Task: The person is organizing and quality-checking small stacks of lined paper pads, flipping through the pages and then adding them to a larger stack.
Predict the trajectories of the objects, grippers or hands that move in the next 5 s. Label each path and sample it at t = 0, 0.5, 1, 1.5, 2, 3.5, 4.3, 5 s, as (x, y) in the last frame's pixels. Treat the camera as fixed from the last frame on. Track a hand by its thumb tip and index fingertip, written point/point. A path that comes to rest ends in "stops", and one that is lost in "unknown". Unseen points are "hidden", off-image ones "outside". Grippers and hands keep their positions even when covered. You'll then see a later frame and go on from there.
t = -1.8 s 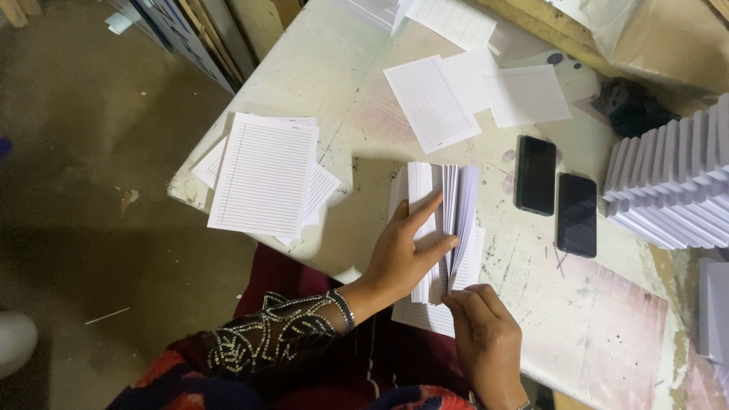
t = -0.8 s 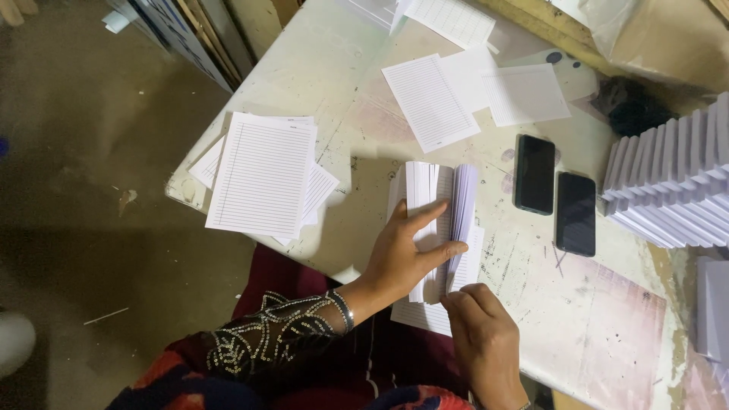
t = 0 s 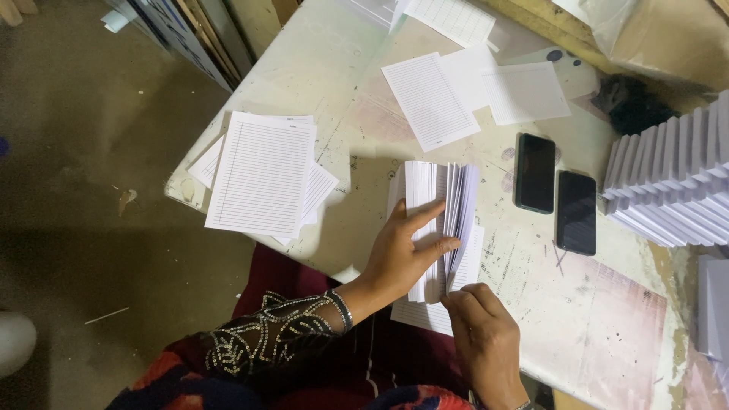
left hand: (456, 244)/(444, 202) (451, 238)/(443, 192) (444, 234)/(447, 195) (456, 243)/(444, 196) (456, 242)/(444, 195) (457, 244)/(445, 196) (437, 238)/(437, 180) (459, 247)/(445, 201)

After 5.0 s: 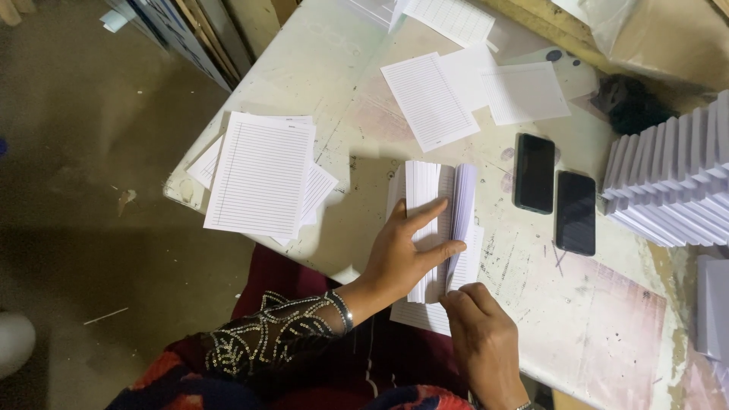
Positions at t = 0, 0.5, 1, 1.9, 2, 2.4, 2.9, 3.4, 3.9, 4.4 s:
left hand: (458, 248)/(444, 201) (457, 243)/(445, 199) (436, 239)/(446, 191) (455, 240)/(443, 196) (454, 240)/(443, 196) (443, 235)/(439, 191) (448, 236)/(445, 198) (456, 244)/(446, 199) (451, 241)/(445, 199) (448, 238)/(445, 198)

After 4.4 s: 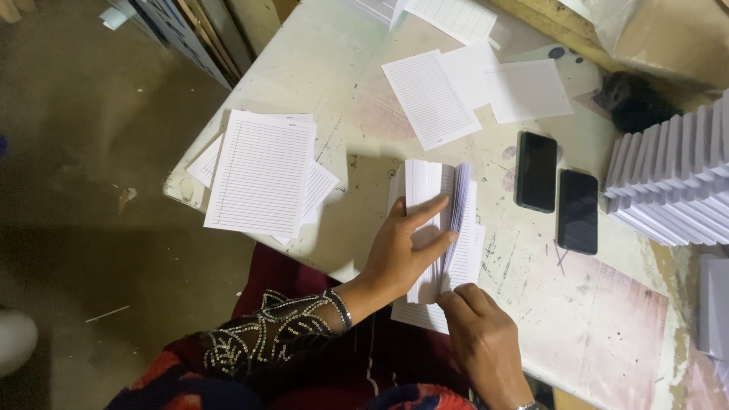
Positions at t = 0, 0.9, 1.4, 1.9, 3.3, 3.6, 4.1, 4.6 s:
lined paper pad: (437, 230) (437, 231) (436, 231) (436, 230) (451, 255) (547, 307) (599, 341) (625, 335)
left hand: (450, 236)/(446, 196) (452, 237)/(444, 194) (447, 232)/(447, 198) (454, 238)/(445, 198) (429, 248)/(418, 196) (522, 293)/(518, 261) (578, 335)/(580, 306) outside/(604, 343)
right hand: (456, 301)/(438, 302) (448, 301)/(440, 298) (448, 301)/(439, 300) (449, 302)/(439, 300) (467, 278)/(467, 259) (562, 344)/(568, 326) (603, 365)/(618, 337) (584, 329)/(582, 303)

